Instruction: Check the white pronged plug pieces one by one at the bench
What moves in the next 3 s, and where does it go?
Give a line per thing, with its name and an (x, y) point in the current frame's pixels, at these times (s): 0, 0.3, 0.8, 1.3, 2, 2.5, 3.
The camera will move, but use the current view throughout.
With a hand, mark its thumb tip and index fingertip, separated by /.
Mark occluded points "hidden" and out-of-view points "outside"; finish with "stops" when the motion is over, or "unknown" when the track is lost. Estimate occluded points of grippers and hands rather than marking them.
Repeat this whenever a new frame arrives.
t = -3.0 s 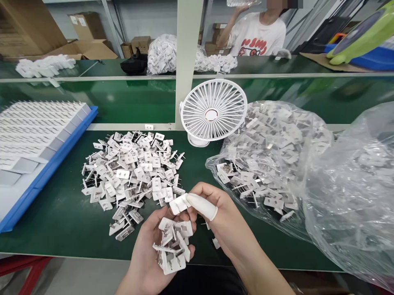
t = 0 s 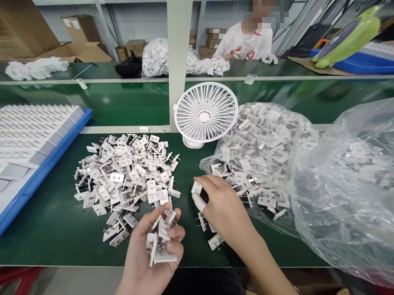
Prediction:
bunch of white plug pieces: (161, 238) (172, 257) (168, 251) (163, 231) (174, 251) (176, 247) (165, 229)
white pronged plug piece: (197, 188) (189, 209) (187, 219) (171, 206) hidden hidden hidden
left hand: (162, 210)/(166, 204) (177, 213)/(181, 225) (186, 221)/(181, 234) (164, 194)/(170, 196) (180, 208)/(183, 224) (195, 216)/(197, 229) (161, 194)/(169, 187)
right hand: (200, 192)/(192, 182) (195, 216)/(187, 196) (188, 249)/(195, 198) (179, 234)/(171, 218) (210, 199)/(196, 200) (210, 204)/(200, 203) (183, 225)/(172, 210)

